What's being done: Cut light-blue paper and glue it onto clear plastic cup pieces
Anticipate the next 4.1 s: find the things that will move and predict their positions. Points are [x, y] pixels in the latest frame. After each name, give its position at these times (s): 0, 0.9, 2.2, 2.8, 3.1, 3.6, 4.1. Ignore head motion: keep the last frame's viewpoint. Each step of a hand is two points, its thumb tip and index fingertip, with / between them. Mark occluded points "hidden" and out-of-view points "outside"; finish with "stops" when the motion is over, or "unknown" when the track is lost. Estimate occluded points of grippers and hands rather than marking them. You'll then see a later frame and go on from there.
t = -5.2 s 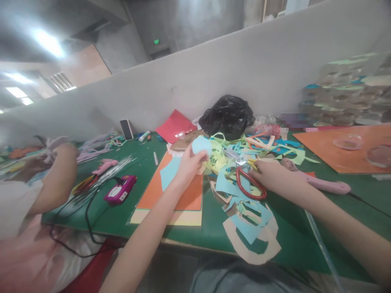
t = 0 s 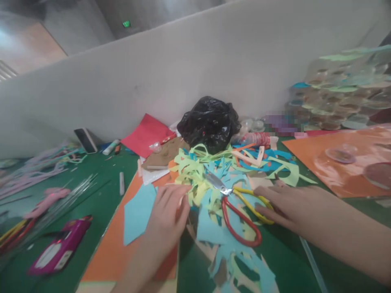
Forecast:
light-blue paper square: hidden [149, 208] [222, 186] [229, 195] [231, 189] [233, 186] [230, 178]
left hand: [182, 198]/[189, 191] [142, 202]/[140, 183] [219, 184]/[215, 173] [217, 199]/[224, 205] [232, 205]/[230, 197] [240, 211]/[231, 213] [235, 208]/[230, 206]

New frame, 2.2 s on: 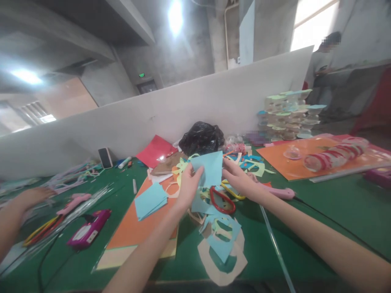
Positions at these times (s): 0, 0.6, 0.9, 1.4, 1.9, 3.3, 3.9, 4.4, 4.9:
light-blue paper square: [207, 169] [211, 173] [212, 171] [212, 167] [211, 164] [215, 168] [212, 165] [217, 165] [217, 164]
left hand: [204, 166]/[203, 163] [203, 173]/[208, 181] [212, 178]/[213, 177] [216, 179]/[213, 186] [214, 180]/[212, 182] [218, 182]/[215, 184] [215, 179]/[214, 183] [217, 180]/[210, 185] [213, 178]/[210, 182]
right hand: [219, 173]/[213, 167] [215, 171]/[224, 175] [218, 170]/[225, 175] [216, 170]/[224, 175] [214, 176]/[220, 180] [221, 167]/[228, 172] [215, 183]/[212, 178] [222, 164]/[228, 172] [232, 154]/[237, 159]

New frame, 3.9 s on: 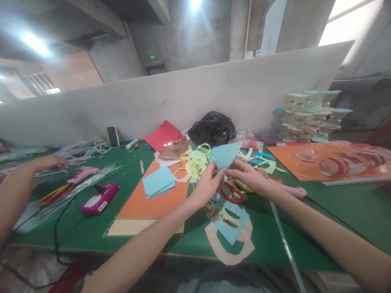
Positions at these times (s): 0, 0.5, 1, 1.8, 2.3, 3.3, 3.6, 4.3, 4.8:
light-blue paper square: [225, 155] [230, 154] [230, 153] [217, 158] [221, 162] [224, 168] [223, 168] [226, 174] [234, 174]
left hand: [228, 168]/[224, 172] [229, 169]/[221, 174] [225, 167]/[221, 171] [215, 159]/[209, 167] [219, 163]/[214, 169] [223, 167]/[220, 179] [227, 170]/[222, 181] [229, 174]/[225, 185] [230, 173]/[222, 183]
right hand: [226, 172]/[222, 168] [237, 154]/[240, 163] [249, 145]/[251, 152] [231, 170]/[233, 178] [234, 169]/[227, 167] [228, 168]/[231, 169] [227, 169]/[230, 167] [227, 169]/[228, 172] [230, 162]/[235, 170]

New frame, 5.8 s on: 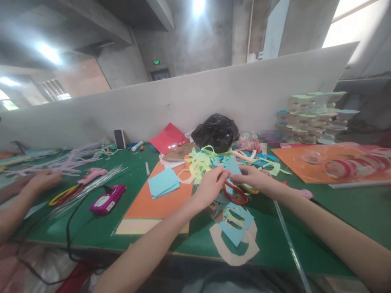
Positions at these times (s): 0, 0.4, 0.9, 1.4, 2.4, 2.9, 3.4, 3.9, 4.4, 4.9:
light-blue paper square: [233, 168] [230, 164] [230, 165] [230, 165] [226, 162] [224, 167] [225, 167] [231, 172] [232, 173] [214, 158]
left hand: [229, 171]/[221, 181] [224, 166]/[220, 178] [224, 168]/[221, 180] [225, 168]/[220, 181] [222, 165]/[217, 177] [224, 166]/[223, 173] [221, 162]/[217, 175] [229, 175]/[226, 181] [225, 172]/[225, 175] [217, 162]/[213, 164]
right hand: [228, 177]/[231, 178] [228, 174]/[225, 170] [223, 179]/[222, 176] [224, 175]/[224, 174] [235, 168]/[237, 172] [231, 172]/[239, 182] [231, 171]/[239, 181] [237, 162]/[241, 168] [239, 163]/[239, 162] [229, 183]/[239, 181]

